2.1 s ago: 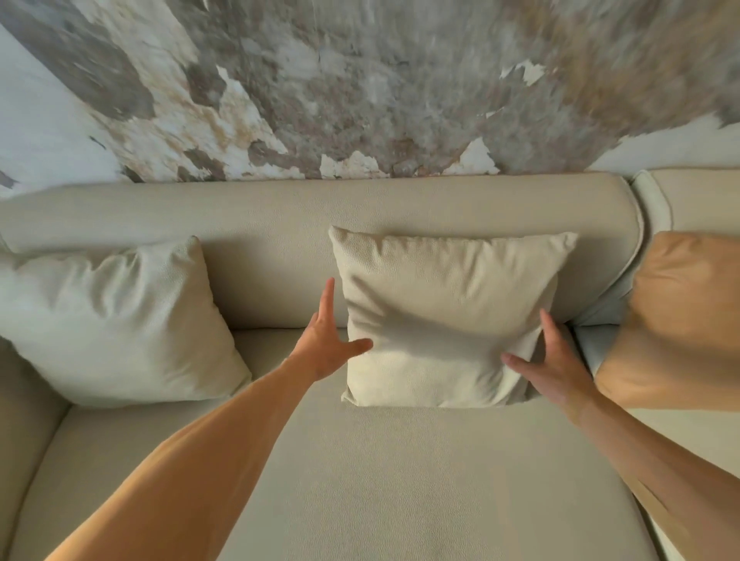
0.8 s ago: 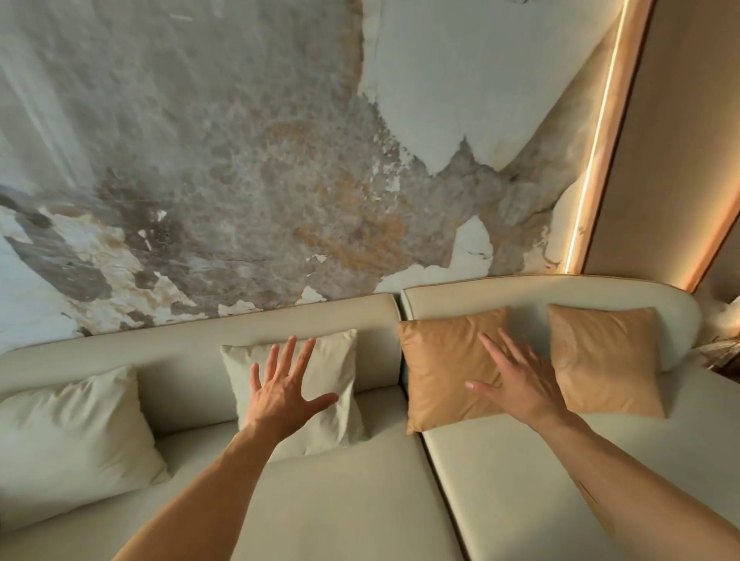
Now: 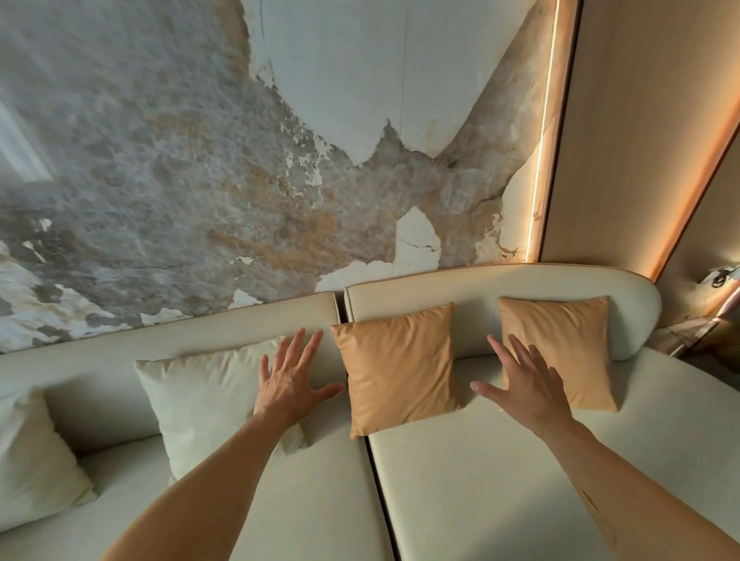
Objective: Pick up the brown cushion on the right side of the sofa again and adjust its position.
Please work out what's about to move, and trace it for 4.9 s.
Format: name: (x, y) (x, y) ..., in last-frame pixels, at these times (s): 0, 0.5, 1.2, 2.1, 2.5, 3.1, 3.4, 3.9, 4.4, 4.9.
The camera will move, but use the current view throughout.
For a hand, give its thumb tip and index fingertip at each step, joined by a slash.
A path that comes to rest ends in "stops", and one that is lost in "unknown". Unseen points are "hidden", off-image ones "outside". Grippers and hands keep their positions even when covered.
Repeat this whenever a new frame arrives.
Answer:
brown leather cushion: (399, 369) (399, 369) (399, 369) (415, 360) (417, 362) (414, 355) (417, 359) (420, 355) stops
left hand: (342, 383)/(316, 329) (358, 365)/(326, 321) (377, 369)/(341, 341) (393, 370)/(358, 341) (385, 394)/(355, 362) (365, 429)/(364, 430) (362, 429)/(361, 424) (353, 324)/(352, 322) (352, 327)/(351, 324) (399, 367)/(370, 356)
right hand: (473, 380)/(493, 336) (473, 351)/(484, 312) (450, 348)/(463, 315) (441, 345)/(460, 322) (448, 371)/(463, 343) (467, 405)/(472, 402) (468, 407)/(466, 394) (456, 303)/(457, 303) (459, 299)/(468, 300) (452, 342)/(454, 330)

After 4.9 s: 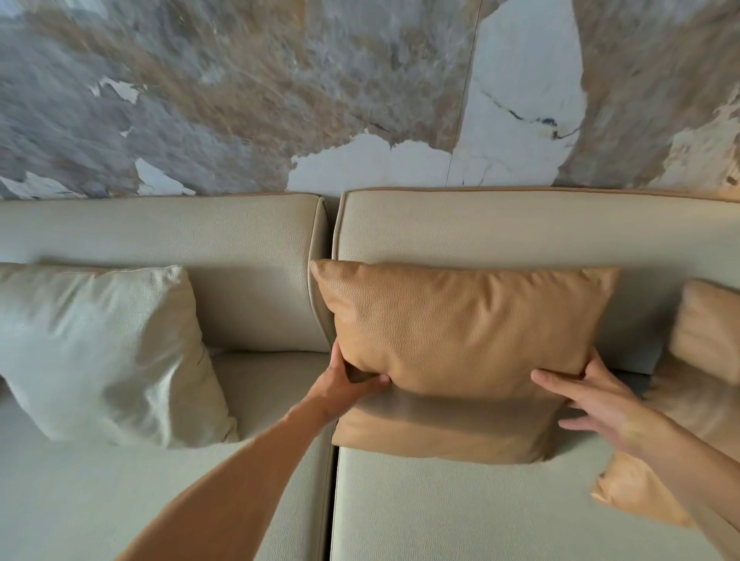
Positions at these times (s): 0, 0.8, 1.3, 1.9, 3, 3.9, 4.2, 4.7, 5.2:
brown leather cushion: (694, 399) (694, 399) (694, 399) (694, 399) (694, 399) (694, 399) (694, 399) (694, 399) (736, 420)
left hand: (395, 385)/(356, 335) (392, 385)/(342, 329) (228, 559)/(165, 367) unknown
right hand: (539, 382)/(549, 333) (540, 406)/(592, 359) outside/(672, 432) unknown

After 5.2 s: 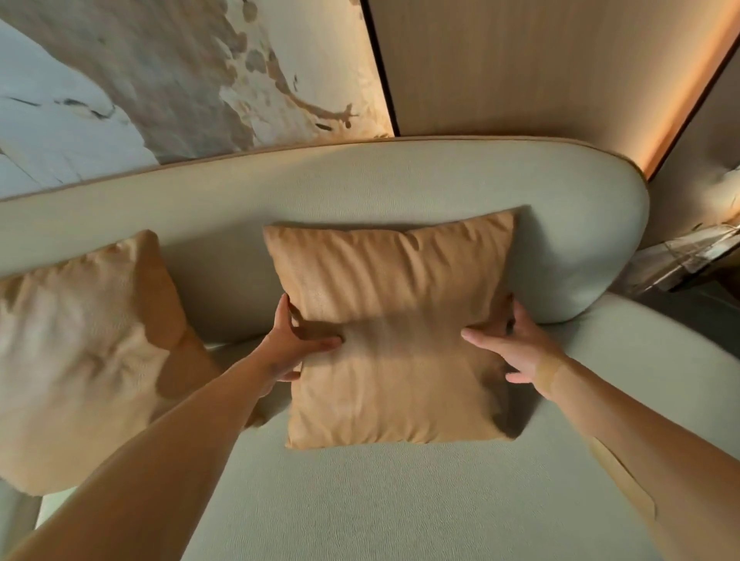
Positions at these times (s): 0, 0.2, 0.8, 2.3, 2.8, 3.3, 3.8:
brown leather cushion: (397, 334) (397, 334) (457, 316) (472, 300) (478, 288) stops
left hand: (340, 341)/(289, 295) (342, 339)/(305, 301) (394, 320)/(356, 275) (337, 238)/(349, 245) (375, 397)/(364, 384) (360, 380)/(355, 374) (358, 401)/(349, 370)
right hand: (462, 332)/(507, 296) (463, 331)/(490, 308) (544, 318)/(549, 295) (627, 254)/(613, 255) (552, 402)/(563, 404) (569, 393)/(567, 403) (554, 408)/(569, 396)

